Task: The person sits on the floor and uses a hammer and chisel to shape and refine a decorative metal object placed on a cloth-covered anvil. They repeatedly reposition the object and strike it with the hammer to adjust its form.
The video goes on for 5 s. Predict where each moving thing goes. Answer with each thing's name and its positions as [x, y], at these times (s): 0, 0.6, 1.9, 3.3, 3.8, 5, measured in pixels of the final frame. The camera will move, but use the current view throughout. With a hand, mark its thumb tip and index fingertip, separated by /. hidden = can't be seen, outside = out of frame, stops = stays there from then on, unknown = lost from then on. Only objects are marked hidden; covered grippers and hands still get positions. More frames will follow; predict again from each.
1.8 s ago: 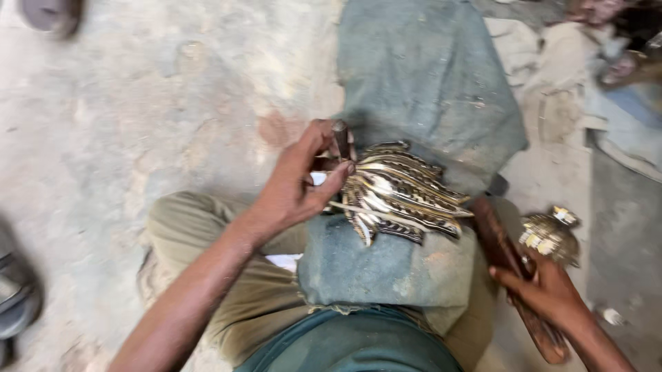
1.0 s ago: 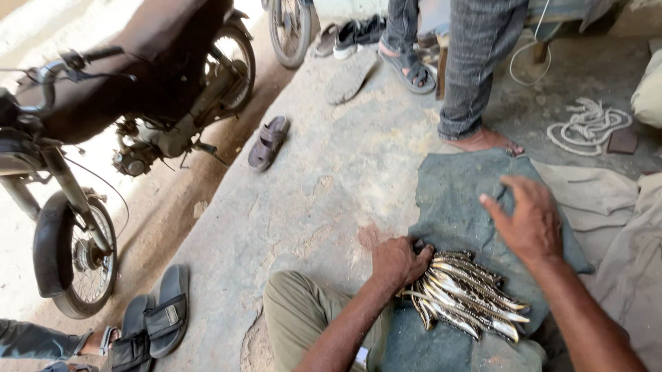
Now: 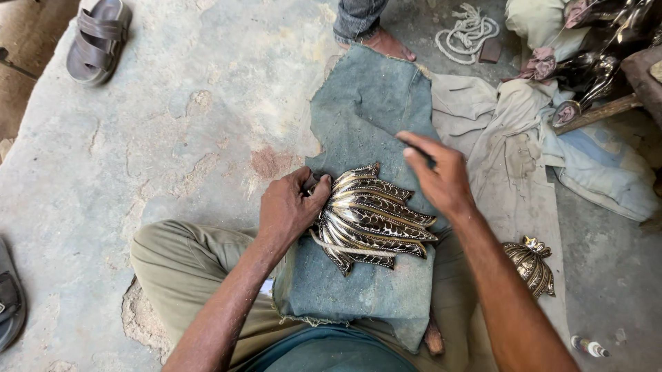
dark metal chisel: [309, 186] hidden hidden [347, 148] [389, 155] [426, 180]
large lotus-shaped brass ornament: [370, 219] [370, 219] [365, 214] [376, 245] stops
left hand: [329, 180]/[306, 196] [316, 218]/[305, 211] [303, 242]/[306, 216] [352, 163]/[355, 153] [385, 179]/[395, 156] [418, 193]/[438, 166]
right hand: [412, 153]/[407, 134] [438, 262]/[446, 247] [418, 253]/[421, 239] [426, 273]/[425, 263] [467, 256]/[481, 240] [518, 250]/[527, 225]

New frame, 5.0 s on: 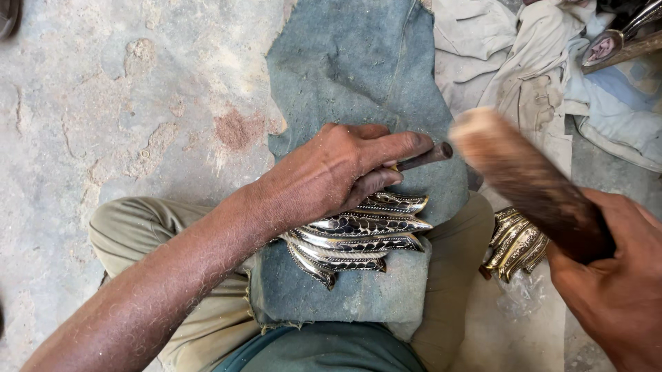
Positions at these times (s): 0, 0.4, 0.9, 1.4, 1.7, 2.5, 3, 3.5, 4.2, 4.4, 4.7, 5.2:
wooden mallet stick: [533, 186] [530, 188] [534, 179] [620, 178] [526, 178] [530, 181] [608, 162] [528, 177] [596, 153] [536, 166] [579, 163] [595, 206]
left hand: [403, 178]/[434, 138] [400, 178]/[427, 144] [400, 178]/[428, 142] [398, 179]/[426, 141] [398, 179]/[427, 141] [395, 184]/[431, 144] [397, 184]/[432, 144] [397, 183]/[430, 145] [393, 181]/[426, 147] [395, 177]/[425, 143] [390, 181]/[421, 144] [392, 175]/[425, 142]
right hand: [545, 230]/[564, 197] [551, 226]/[564, 196] [556, 227]/[575, 199] [549, 221]/[564, 185] [553, 217]/[566, 181] [547, 214]/[556, 186] [546, 218]/[558, 193] [543, 216]/[554, 194] [533, 215]/[544, 187] [535, 224]/[543, 200] [541, 225]/[552, 196] [542, 211]/[569, 175]

